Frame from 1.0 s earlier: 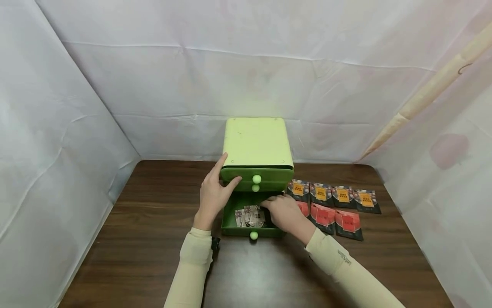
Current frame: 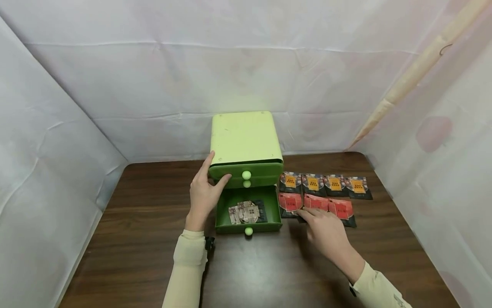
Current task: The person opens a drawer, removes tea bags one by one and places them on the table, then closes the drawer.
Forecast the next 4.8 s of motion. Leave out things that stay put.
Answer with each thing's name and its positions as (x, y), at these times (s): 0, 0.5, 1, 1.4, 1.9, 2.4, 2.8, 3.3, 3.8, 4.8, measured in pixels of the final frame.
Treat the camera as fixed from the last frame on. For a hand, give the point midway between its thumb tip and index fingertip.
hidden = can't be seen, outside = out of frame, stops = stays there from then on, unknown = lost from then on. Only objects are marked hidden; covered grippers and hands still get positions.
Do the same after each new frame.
beige and black tea bag: (281, 225) (293, 234) (294, 236) (293, 232) (292, 232) (292, 238) stops
right hand: (303, 219) (298, 237) (294, 242) (292, 241) (291, 244) (291, 234) (271, 224) (248, 214) (244, 219) (247, 208)

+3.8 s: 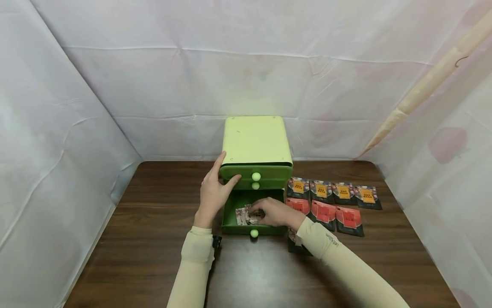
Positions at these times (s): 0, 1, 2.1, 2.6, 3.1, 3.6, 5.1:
beige and black tea bag: (256, 214) (254, 208) (254, 205) (267, 206) (292, 206) (321, 211) (325, 242)
right hand: (250, 221) (254, 209) (258, 206) (272, 209) (299, 209) (326, 215) (321, 254)

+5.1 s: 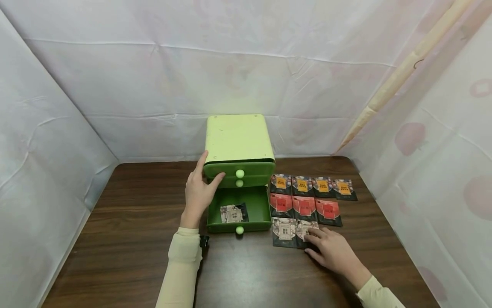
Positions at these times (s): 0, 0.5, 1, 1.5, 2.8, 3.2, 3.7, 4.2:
beige and black tea bag: (234, 213) (234, 213) (234, 213) (234, 213) (233, 209) (232, 206) (237, 205) (241, 202)
right hand: (304, 246) (304, 241) (294, 230) (267, 220) (239, 213) (241, 210) (241, 209) (244, 206)

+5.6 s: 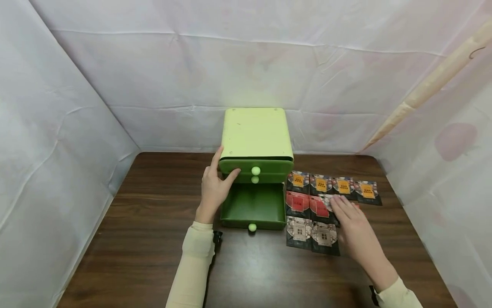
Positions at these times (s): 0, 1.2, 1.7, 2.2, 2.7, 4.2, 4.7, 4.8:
beige and black tea bag: (332, 205) (347, 233) (349, 243) stops
right hand: (337, 213) (354, 242) (345, 254) (349, 240) (329, 210) (249, 241) (252, 232) (254, 230)

